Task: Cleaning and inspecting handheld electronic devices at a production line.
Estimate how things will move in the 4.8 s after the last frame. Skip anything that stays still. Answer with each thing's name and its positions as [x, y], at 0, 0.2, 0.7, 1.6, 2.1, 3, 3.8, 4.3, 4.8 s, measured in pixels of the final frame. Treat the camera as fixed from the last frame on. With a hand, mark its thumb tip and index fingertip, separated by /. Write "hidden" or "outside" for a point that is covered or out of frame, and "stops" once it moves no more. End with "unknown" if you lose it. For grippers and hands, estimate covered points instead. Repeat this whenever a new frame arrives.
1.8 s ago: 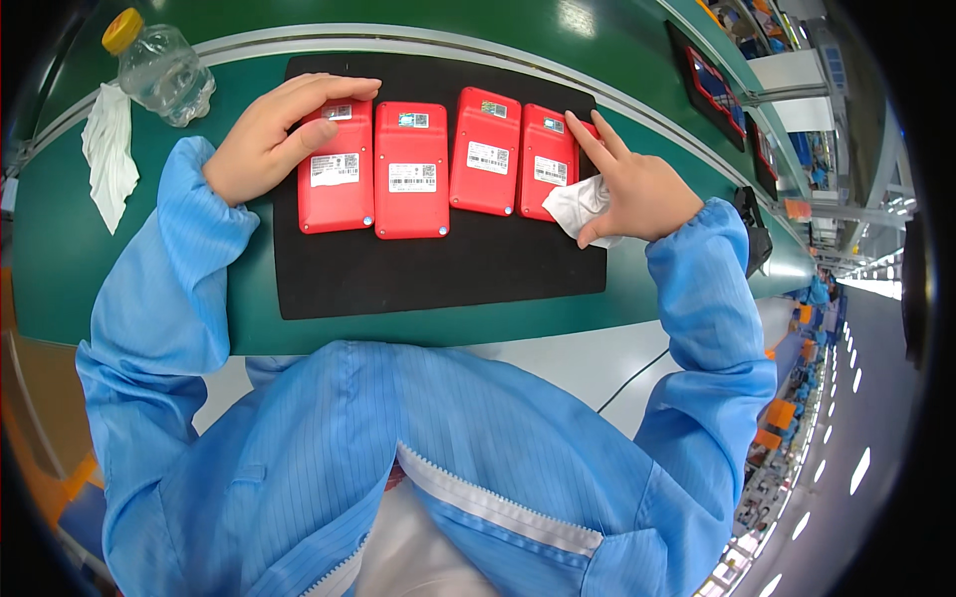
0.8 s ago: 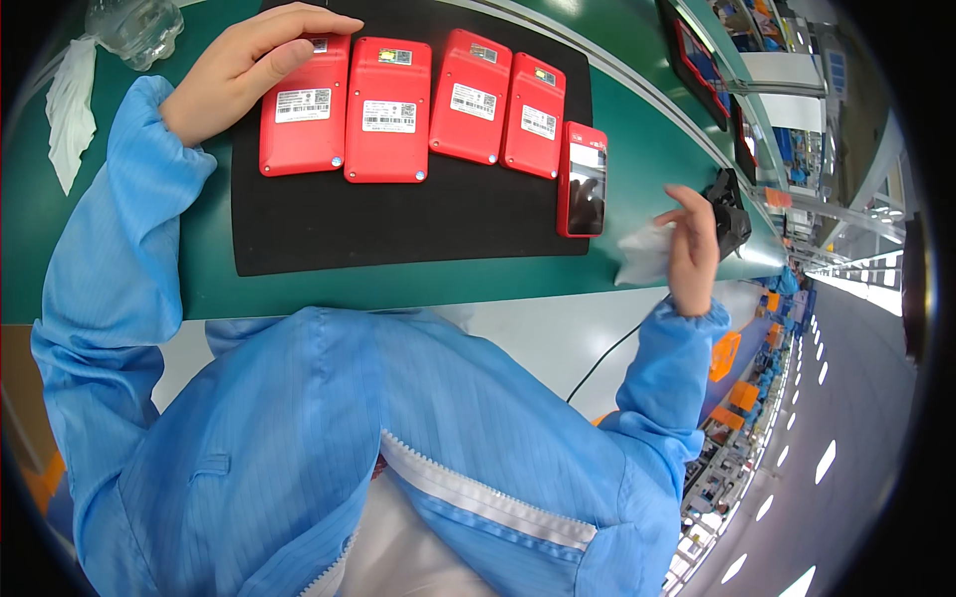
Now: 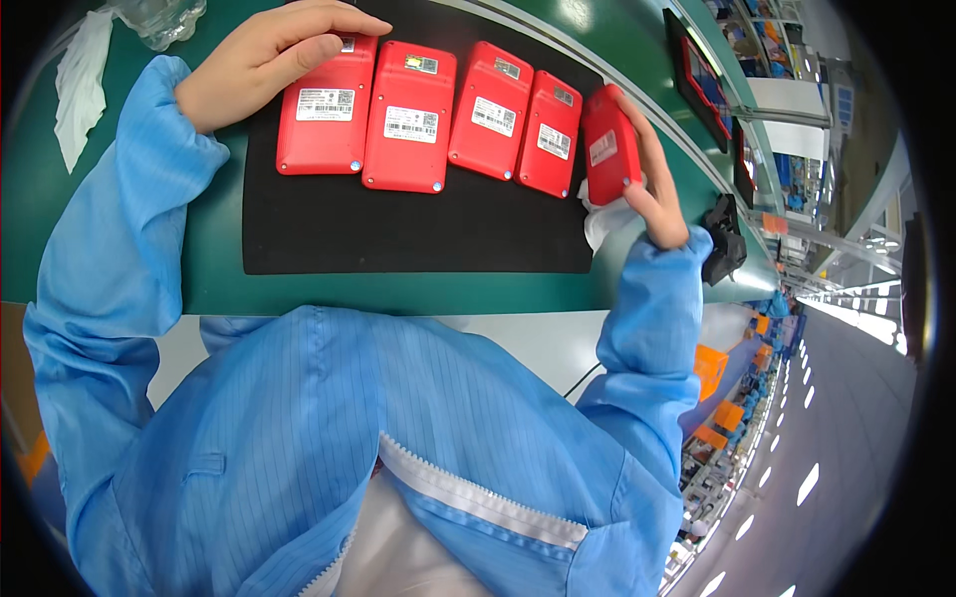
white wiping cloth: [606, 225] [606, 225] [606, 225] [637, 164] [388, 48] [462, 8] [498, 60] [490, 37] [468, 55]
clear plastic bottle with yellow cap: [157, 16] [157, 16] [157, 16] [157, 16] [157, 16] [157, 16] [303, 29] [308, 31] [303, 46]
red handheld terminal: [609, 146] [604, 165] [588, 163] [589, 144] stops
left hand: [321, 53]/[359, 32] [321, 47]/[361, 22] [275, 212]/[260, 78] [257, 64]/[268, 12] [277, 46]/[294, 19] unknown
right hand: [624, 191]/[626, 101] [617, 216]/[635, 146] [572, 219]/[611, 155] [632, 152]/[642, 115] [400, 89]/[406, 52] [567, 40]/outside [439, 36]/[424, 21] [417, 47]/[418, 24] [423, 37]/[395, 34]

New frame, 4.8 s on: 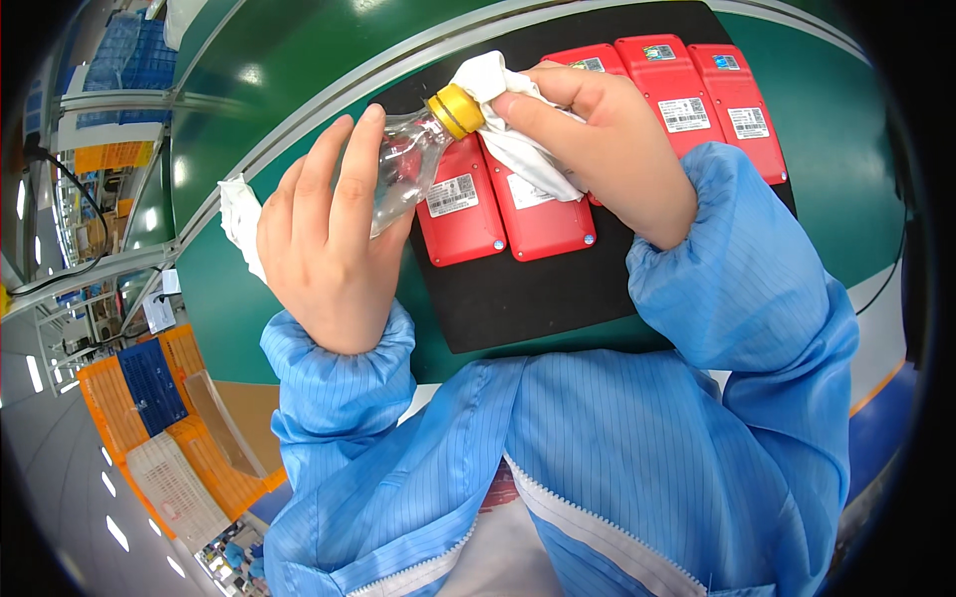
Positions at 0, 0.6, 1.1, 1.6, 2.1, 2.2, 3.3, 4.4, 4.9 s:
white wiping cloth: [515, 122] [525, 112] [508, 128] [525, 114] [565, 66] [587, 34] [604, 16] [551, 104] [569, 5]
clear plastic bottle with yellow cap: [406, 160] [406, 148] [411, 161] [421, 148] [316, 159] [308, 157] hidden hidden hidden
left hand: [388, 195]/[378, 111] [407, 179]/[368, 104] [378, 217]/[380, 122] [399, 190]/[380, 116] [307, 118]/[228, 123] [288, 122]/[211, 134] [290, 174]/[245, 156] [547, 281]/[554, 266] [542, 285]/[550, 267]
right hand: [488, 104]/[477, 101] [507, 83]/[490, 101] [492, 118]/[484, 118] [514, 95]/[495, 109] [577, 20]/[532, 35] [596, 15]/[560, 14] [618, 23]/[596, 3] [618, 119]/[537, 112] outside

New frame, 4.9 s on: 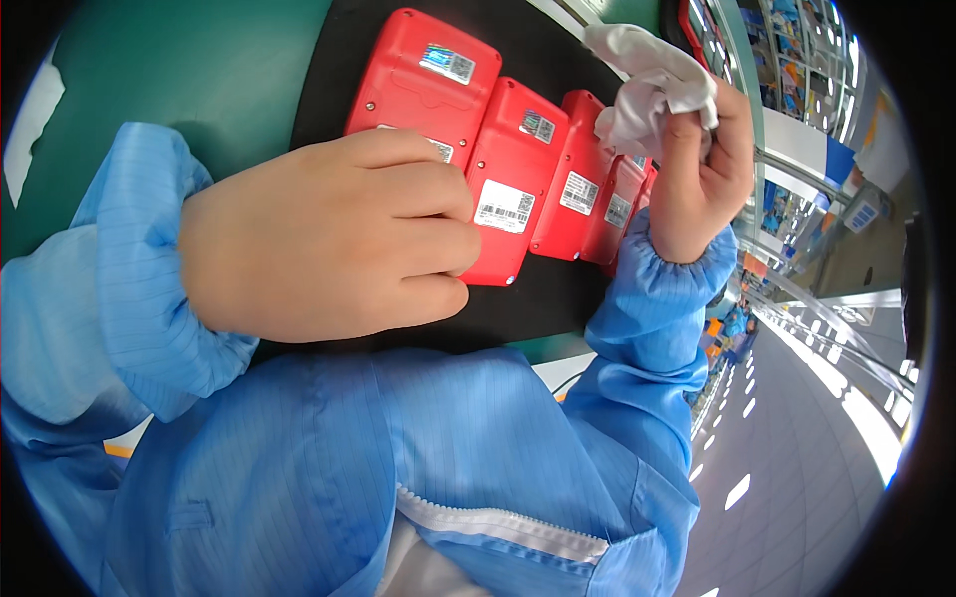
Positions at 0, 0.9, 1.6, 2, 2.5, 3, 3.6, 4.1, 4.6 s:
white wiping cloth: [654, 90] [535, 99] [537, 105] [537, 105] [530, 111] [707, 129] [665, 117] [672, 123] [653, 124]
left hand: [415, 301]/[446, 291] [423, 296]/[453, 291] [414, 295]/[447, 287] [417, 292]/[447, 287] [418, 301]/[451, 293] [404, 300]/[442, 298] [365, 304]/[416, 312] [368, 308]/[417, 319] [330, 105]/[416, 84]
right hand: [676, 99]/[676, 69] [570, 148]/[542, 114] [553, 148]/[527, 123] [563, 144]/[534, 122] [549, 155]/[528, 119] [736, 141]/[731, 113] [725, 113]/[712, 79] [740, 160]/[726, 113] [736, 90]/[706, 78]

